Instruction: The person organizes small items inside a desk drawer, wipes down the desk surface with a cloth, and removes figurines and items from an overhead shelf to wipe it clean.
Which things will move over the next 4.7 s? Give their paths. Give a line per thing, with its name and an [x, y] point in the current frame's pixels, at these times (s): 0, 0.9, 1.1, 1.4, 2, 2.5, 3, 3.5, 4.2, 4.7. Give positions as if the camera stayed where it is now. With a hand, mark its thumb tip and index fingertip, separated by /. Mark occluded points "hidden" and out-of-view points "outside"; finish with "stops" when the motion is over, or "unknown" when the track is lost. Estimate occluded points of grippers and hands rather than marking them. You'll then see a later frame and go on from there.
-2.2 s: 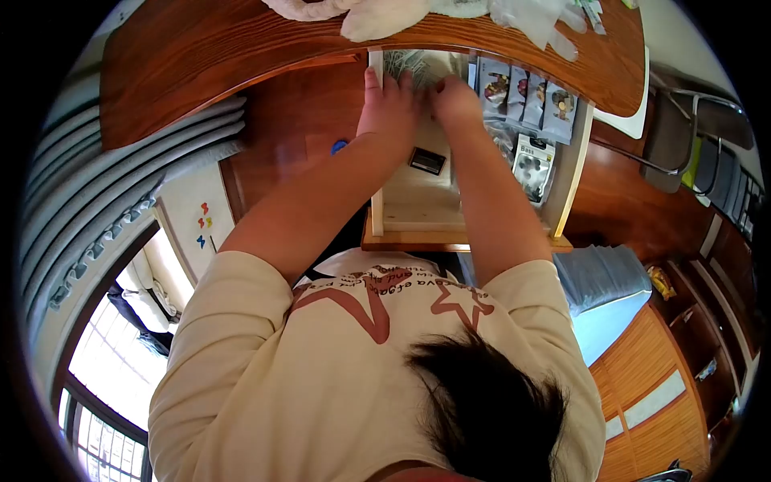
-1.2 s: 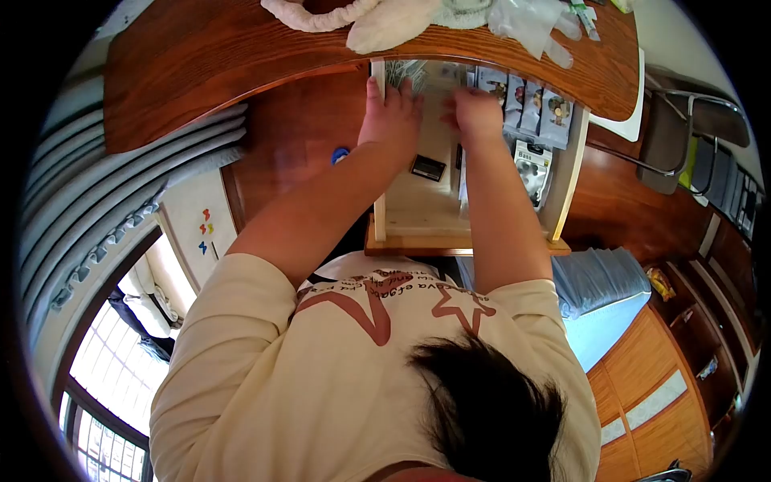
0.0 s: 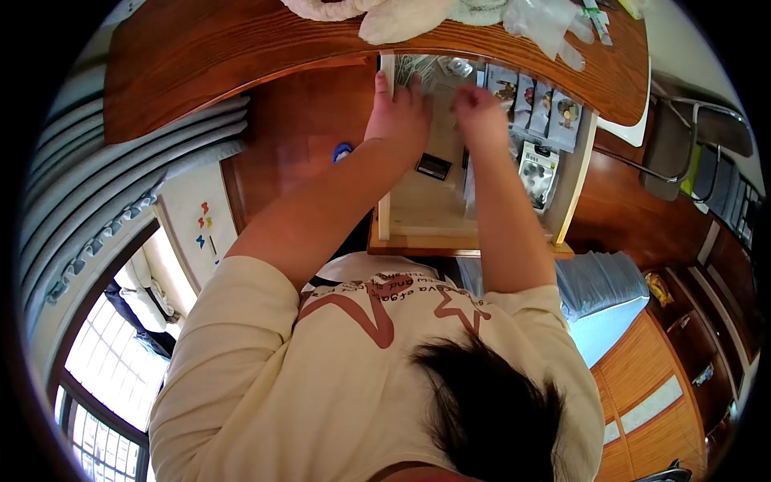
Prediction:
flat black battery: [434, 166] [480, 201] [483, 222] [444, 154] [451, 109] [459, 108] stops
white and green ointment tube: [598, 22] [598, 22] [598, 22] [598, 22] [598, 22] [598, 22] [598, 22] [411, 116] [428, 124] [385, 127]
small white and green tube: [596, 16] [596, 16] [596, 16] [596, 16] [596, 16] [596, 16] [596, 16] [596, 16] [641, 67] [402, 105]
left hand: [414, 122]/[425, 94] [443, 236]/[457, 216] [450, 255]/[457, 241] [423, 180]/[425, 174] [451, 127]/[455, 127] [458, 133]/[441, 137] [438, 161]/[429, 161] [440, 83]/[452, 87] [460, 98]/[473, 102] [404, 78]/[421, 84]
right hand: [455, 95]/[459, 90] [519, 259]/[541, 235] [524, 250]/[517, 223] [529, 237]/[523, 230] [527, 247]/[521, 243] [556, 215]/[554, 204] [604, 20]/[609, 30] [505, 132]/[501, 133] [648, 84]/[650, 103] outside

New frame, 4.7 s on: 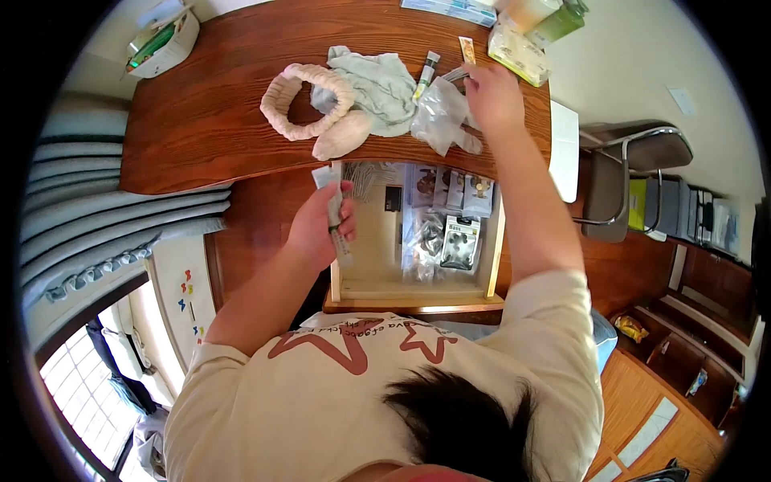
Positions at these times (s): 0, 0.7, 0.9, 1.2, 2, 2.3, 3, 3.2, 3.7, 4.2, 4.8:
white and green ointment tube: [334, 217] [279, 263] [281, 267] [274, 263] [328, 204] [332, 243] [284, 269] [312, 265] [351, 233] [347, 250] [347, 250]
small white and green tube: [336, 202] [277, 252] [280, 256] [273, 253] [332, 205] [332, 234] [284, 262] [315, 260] [341, 253] [361, 248] [361, 248]
white tube with dark band: [425, 75] [425, 75] [425, 75] [425, 75] [341, 199] [332, 237] [284, 266] [315, 262] [353, 234] [355, 249] [355, 249]
small bunch of wrapped cotton swabs: [454, 75] [375, 206] [350, 176] hidden hidden hidden hidden hidden hidden hidden hidden
clear plastic glove: [443, 118] [443, 118] [443, 118] [443, 118] [443, 118] [446, 110] [365, 252] [366, 255] [380, 257] stops
dark brown comb: [486, 86] [486, 86] [486, 86] [486, 86] [486, 86] [486, 86] [486, 86] [486, 86] [486, 86] [486, 86] [466, 134]
left hand: [335, 185]/[347, 188] [267, 239]/[283, 238] [272, 242]/[286, 242] [265, 238]/[280, 239] [326, 170]/[344, 169] [338, 205]/[336, 213] [282, 240]/[286, 245] [322, 252]/[320, 241] [368, 266]/[361, 233] [381, 280]/[362, 264] [334, 286]/[325, 271]
right hand: [471, 81]/[467, 73] [370, 218]/[373, 219] [344, 183]/[351, 184] [377, 161]/[382, 162] [353, 208]/[370, 203] [430, 130]/[445, 103] [364, 280]/[365, 269] [362, 277]/[364, 267] [422, 266]/[423, 257] [472, 189]/[469, 181] [496, 124]/[488, 112]

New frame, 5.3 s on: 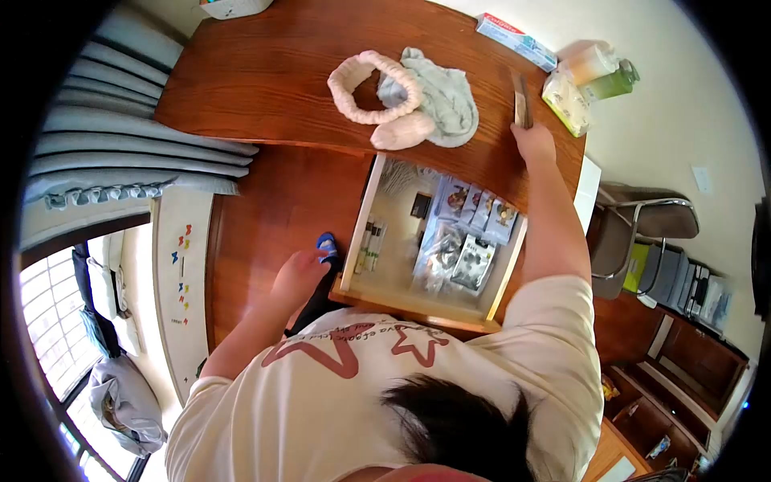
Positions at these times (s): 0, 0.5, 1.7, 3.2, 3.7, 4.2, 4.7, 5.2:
dark brown comb: [520, 101] [391, 242] [420, 231] [420, 231] hidden hidden hidden hidden
orange and white tube: [520, 108] [399, 243] [389, 246] hidden hidden hidden hidden hidden
fluffy pink headband: [379, 96] [379, 96] [373, 94] [398, 225] [398, 225] hidden hidden hidden
wooden desk drawer: [430, 243] [430, 243] [430, 243] [436, 237] [448, 210] [445, 188] hidden hidden
pale grey-green cloth: [438, 98] [438, 98] [438, 98] [438, 98] [438, 98] [438, 98] [438, 98] [374, 86]
left hand: [327, 267]/[324, 257] [332, 262]/[335, 251] [322, 236]/[323, 223] [361, 292]/[378, 265] [379, 242]/[406, 183] [391, 182]/[393, 143] [386, 158]/[392, 146] [303, 156]/[308, 133]
right hand: [511, 125]/[525, 133] [388, 269]/[408, 273] [399, 136]/[394, 109] [458, 311]/[469, 278] [492, 268]/[517, 229] [503, 220]/[528, 199] [514, 208]/[530, 194] [349, 99]/[363, 72]

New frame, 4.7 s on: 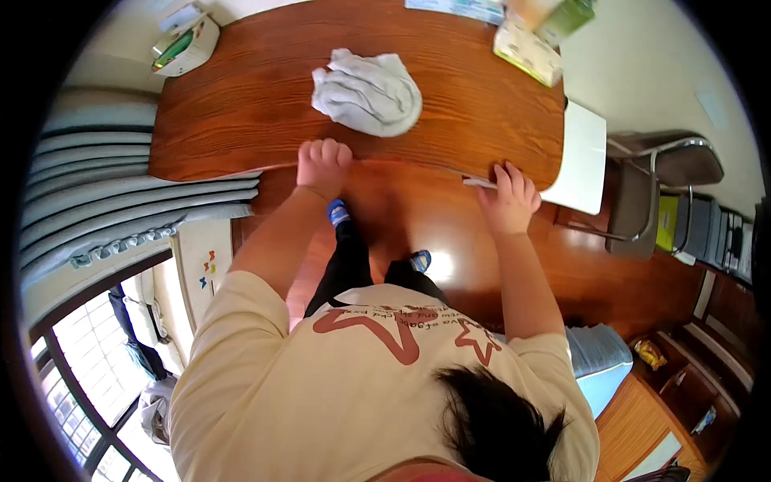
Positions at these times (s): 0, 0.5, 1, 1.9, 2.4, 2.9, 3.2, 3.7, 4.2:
pale grey-green cloth: [367, 93] [309, 96] [483, 93] [285, 102] [302, 83] [492, 167] [509, 226] [168, 271] [85, 217]
left hand: [340, 162]/[340, 149] [263, 181]/[263, 159] [246, 171]/[244, 153] [281, 117]/[284, 86] [298, 106]/[305, 79] [504, 195]/[510, 167] [453, 239]/[451, 223] [113, 327]/[98, 241] [66, 214]/[79, 172]
right hand: [485, 181]/[498, 162] [286, 120]/[292, 91] [449, 91]/[477, 84] [279, 134]/[278, 101] [290, 121]/[296, 89] [476, 198]/[489, 172] [502, 221]/[507, 203] [253, 271]/[242, 180] unknown

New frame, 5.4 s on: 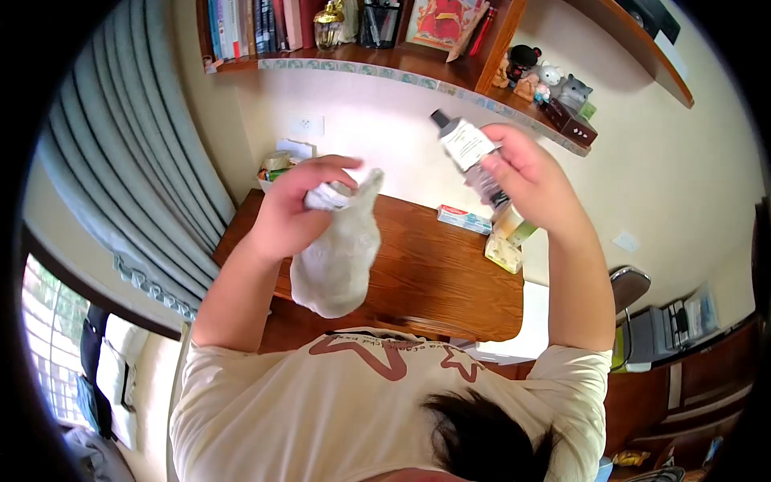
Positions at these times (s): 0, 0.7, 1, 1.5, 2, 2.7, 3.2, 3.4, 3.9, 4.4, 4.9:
pale grey-green cloth: [336, 247] [347, 269] [283, 219] [257, 183] [237, 190] [238, 193] [242, 197] [242, 198] [241, 205] [239, 205] [233, 209]
silver hand cream tube: [473, 159] [382, 187] [324, 135] outside outside outside outside outside outside outside outside
left hand: [325, 211]/[351, 184] [351, 205]/[355, 187] [298, 171]/[306, 159] [281, 147]/[288, 141] [256, 159]/[260, 155] [253, 165]/[257, 161] [255, 167]/[258, 164] [256, 169]/[259, 166] [254, 176]/[257, 173] [251, 178]/[254, 175] [244, 180]/[247, 176]
right hand: [484, 159]/[472, 141] [422, 185]/[433, 176] [353, 111]/[360, 109] outside outside outside outside outside outside outside outside

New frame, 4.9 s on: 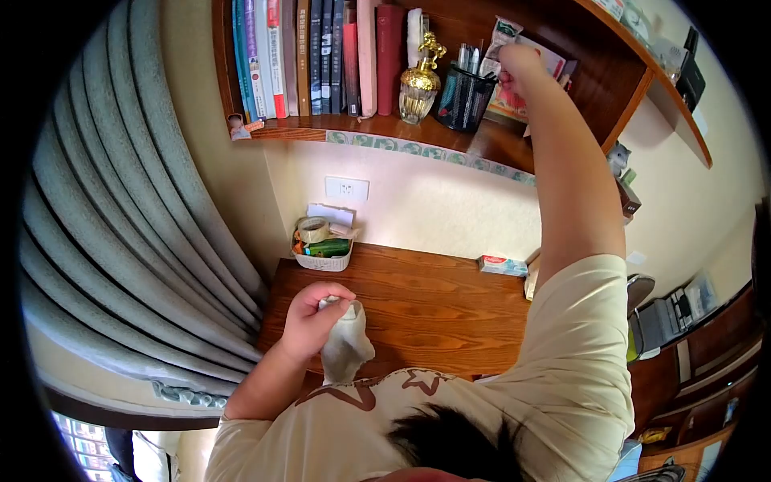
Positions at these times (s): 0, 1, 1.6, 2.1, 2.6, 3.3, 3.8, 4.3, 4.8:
pale grey-green cloth: [345, 342] [346, 347] [339, 345] [327, 342] [297, 332] [331, 334] [344, 345] [436, 352] [461, 356]
silver hand cream tube: [498, 48] [498, 58] [494, 48] [537, 63] [388, 228] [319, 258] [333, 261] [417, 277] [437, 297]
black mesh pen holder: [465, 98] [465, 98] [465, 98] [465, 98] [465, 98] [465, 98] [499, 134] [489, 320] [486, 332]
left hand: [347, 305]/[350, 299] [349, 308]/[351, 301] [339, 307]/[341, 300] [322, 301]/[325, 295] [285, 294]/[288, 288] [328, 288]/[336, 284] [340, 295]/[345, 293] [420, 304]/[422, 300] [439, 321]/[442, 312]
right hand: [503, 58]/[497, 56] [490, 46]/[496, 46] [494, 48]/[500, 60] [542, 61]/[536, 56] [386, 236]/[388, 232] [447, 116]/[450, 108] [501, 118]/[531, 127] [494, 338]/[504, 325] [492, 348]/[507, 326]

